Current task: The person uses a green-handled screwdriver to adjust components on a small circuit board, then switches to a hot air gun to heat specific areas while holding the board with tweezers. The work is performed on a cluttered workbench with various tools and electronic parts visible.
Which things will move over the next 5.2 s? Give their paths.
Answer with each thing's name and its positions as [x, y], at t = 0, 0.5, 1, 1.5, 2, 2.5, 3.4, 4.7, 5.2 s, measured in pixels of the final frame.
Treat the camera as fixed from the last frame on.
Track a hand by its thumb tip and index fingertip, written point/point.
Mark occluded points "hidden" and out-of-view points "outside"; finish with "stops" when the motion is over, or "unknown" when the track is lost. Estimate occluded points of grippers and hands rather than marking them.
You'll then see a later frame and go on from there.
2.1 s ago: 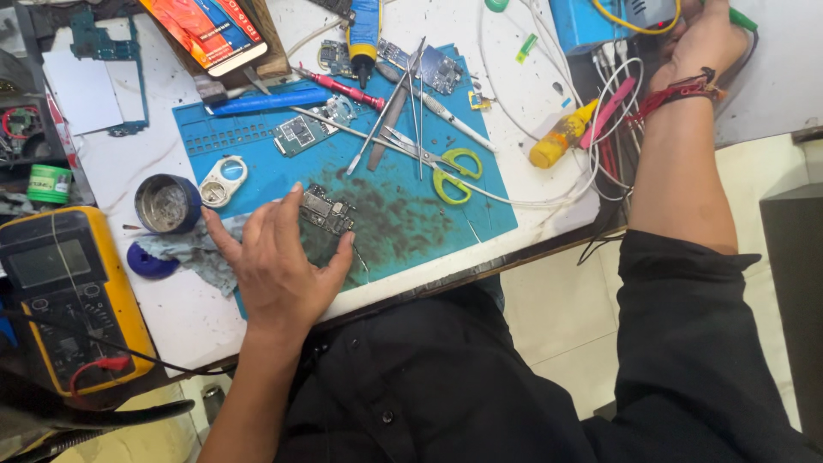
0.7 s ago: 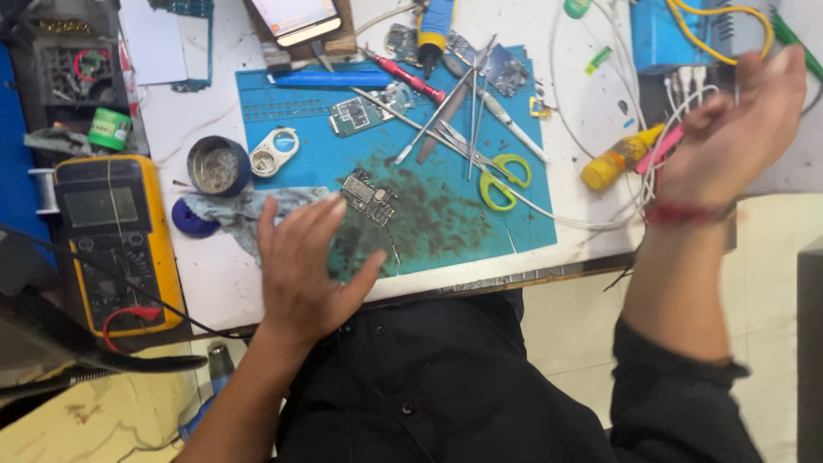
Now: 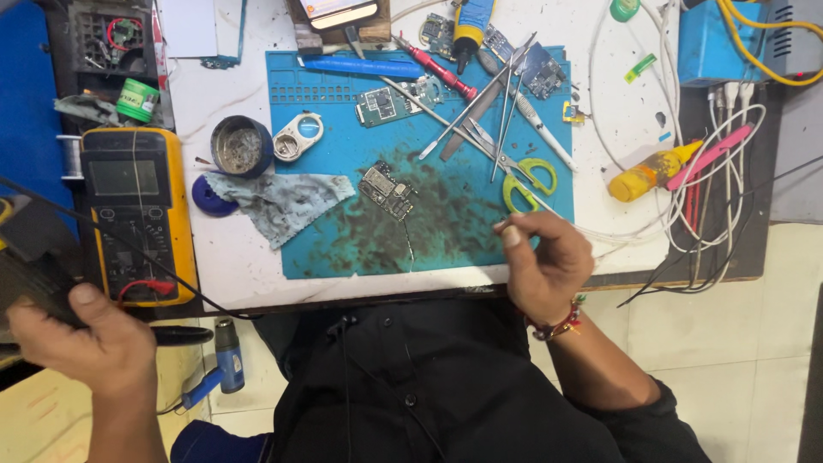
black and yellow hot air gun: [36, 268] [127, 264] [376, 249] [217, 261] [230, 121] [207, 74] [204, 62] stops
metal tweezers: [505, 122] [505, 122] [505, 122] [505, 122] [571, 143] [512, 237] [461, 216] stops
left hand: [94, 295]/[63, 295] [195, 298]/[148, 272] [384, 338]/[355, 286] [157, 249]/[163, 229] [302, 72]/[293, 100] [314, 73]/[302, 102] [319, 79]/[305, 100] [322, 77]/[308, 105] unknown
right hand: [512, 229]/[516, 217] [368, 309]/[345, 304] [336, 221]/[312, 179] [473, 170]/[509, 160] [583, 160]/[589, 163] [476, 209]/[487, 200] [427, 207]/[431, 182] stops

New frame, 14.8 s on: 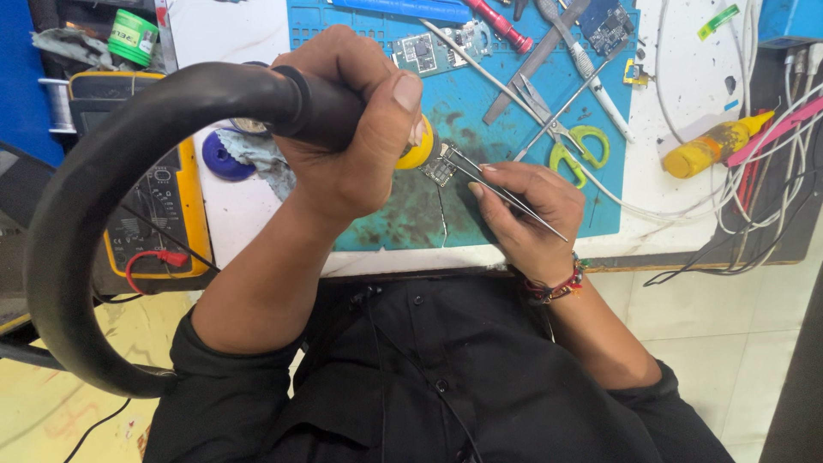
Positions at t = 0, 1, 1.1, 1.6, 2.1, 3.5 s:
black and yellow hot air gun: [368, 125] [326, 221] [265, 267] outside [47, 214] [118, 309]
metal tweezers: [507, 194] [519, 181] [526, 183] [531, 208] [564, 166] [596, 73]
tiny silver connector component: hidden [464, 131] [468, 129] [473, 146] [468, 135] [468, 135]
left hand: [409, 81]/[389, 114] [167, 258]/[263, 203] [86, 395]/[190, 276] outside/[27, 254] [27, 290]/[96, 233] [482, 260]/[479, 253]
right hand: [477, 188]/[488, 172] [497, 173]/[510, 156] [500, 176]/[514, 157] [501, 183]/[516, 164] [523, 175]/[567, 129] [665, 106]/[674, 85]

